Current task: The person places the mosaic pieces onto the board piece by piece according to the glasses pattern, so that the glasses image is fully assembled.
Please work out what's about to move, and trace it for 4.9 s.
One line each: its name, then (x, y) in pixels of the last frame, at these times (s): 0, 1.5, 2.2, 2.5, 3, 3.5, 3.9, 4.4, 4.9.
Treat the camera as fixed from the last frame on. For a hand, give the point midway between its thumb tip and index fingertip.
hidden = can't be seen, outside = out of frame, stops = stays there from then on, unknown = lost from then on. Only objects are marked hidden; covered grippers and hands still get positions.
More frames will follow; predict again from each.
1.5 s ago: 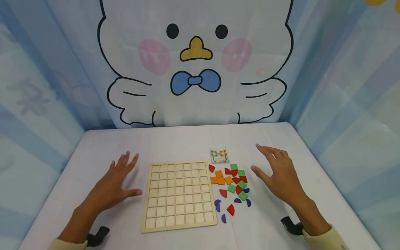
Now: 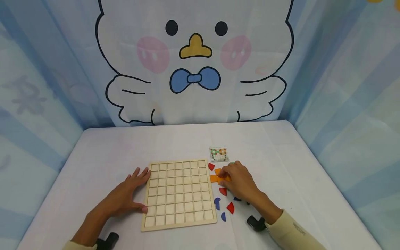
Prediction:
orange square tile: (221, 179) (204, 178) stops
red quarter-circle tile: (211, 167) (211, 167) (211, 167) (211, 167) (213, 167) (212, 169) (206, 169) (202, 171) (202, 171)
right hand: (220, 179) (204, 176) (217, 166) (213, 165) (212, 168) (213, 169) (207, 168) (203, 169) (204, 170)

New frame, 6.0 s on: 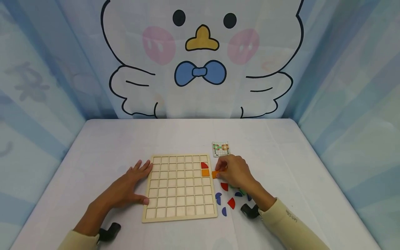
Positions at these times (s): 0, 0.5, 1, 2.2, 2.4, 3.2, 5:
orange square tile: (216, 174) (213, 167) (197, 165) stops
red quarter-circle tile: hidden hidden hidden hidden (229, 165) (224, 164) (189, 166)
right hand: (217, 173) (215, 166) (200, 162) (225, 161) (229, 162) (223, 163) (190, 163)

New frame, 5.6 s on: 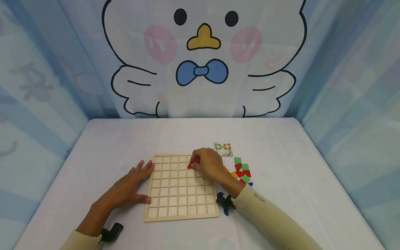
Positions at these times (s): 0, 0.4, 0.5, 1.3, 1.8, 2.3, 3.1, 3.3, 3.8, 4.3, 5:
orange square tile: (226, 169) (225, 169) (225, 169) (223, 170) (209, 169) (193, 172) stops
red quarter-circle tile: (238, 167) (238, 167) (238, 167) (238, 167) (238, 167) (238, 167) (238, 167) (238, 167) (238, 166) (239, 166) (228, 169)
right hand: (192, 164) (206, 162) (210, 163) (223, 170) (212, 167) (197, 170) (194, 170) (199, 169) (225, 164) (237, 166) (230, 167)

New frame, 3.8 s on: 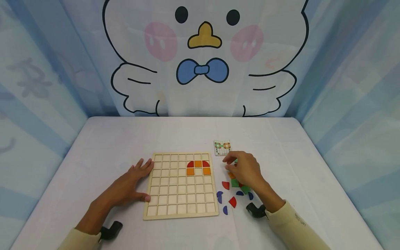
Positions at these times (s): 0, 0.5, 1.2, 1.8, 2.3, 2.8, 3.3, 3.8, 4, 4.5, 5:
red quarter-circle tile: (238, 166) (238, 166) (227, 168) (206, 173) (190, 179) stops
orange square tile: (232, 175) (232, 175) (232, 175) (232, 175) (232, 175) (232, 175) (232, 175) (231, 175) (230, 175) (229, 176) (216, 173)
right hand: (225, 163) (237, 166) (230, 167) (208, 173) (193, 177) (193, 177) (196, 175) (217, 170) (226, 171) (229, 175) (218, 172)

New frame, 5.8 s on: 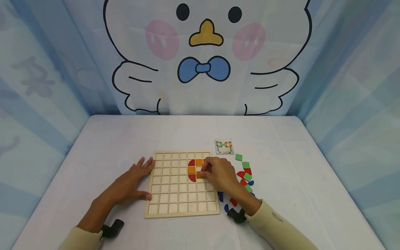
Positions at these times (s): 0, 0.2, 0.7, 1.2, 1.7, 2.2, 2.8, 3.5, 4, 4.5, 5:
red quarter-circle tile: (227, 184) (227, 184) (227, 184) (227, 184) (225, 181) (224, 174) (222, 171) (212, 176) (208, 177) stops
right hand: (202, 173) (202, 175) (208, 171) (224, 174) (223, 180) (223, 177) (221, 172) (212, 175) (209, 176) (209, 175) (219, 182)

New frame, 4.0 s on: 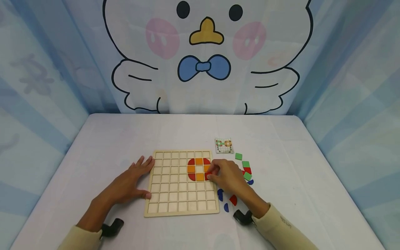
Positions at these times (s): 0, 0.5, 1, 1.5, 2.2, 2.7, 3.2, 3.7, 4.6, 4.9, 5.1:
blue semicircle tile: (220, 191) (220, 191) (220, 191) (219, 192) (217, 180) (209, 185) stops
blue semicircle tile: (221, 197) (221, 197) (221, 197) (221, 197) (221, 197) (221, 197) (221, 197) (221, 197) (221, 196) (221, 190) (218, 187)
right hand: (209, 175) (209, 174) (219, 181) (221, 191) (217, 181) (209, 184) (207, 184) (217, 189) (220, 197) (221, 191) (219, 189)

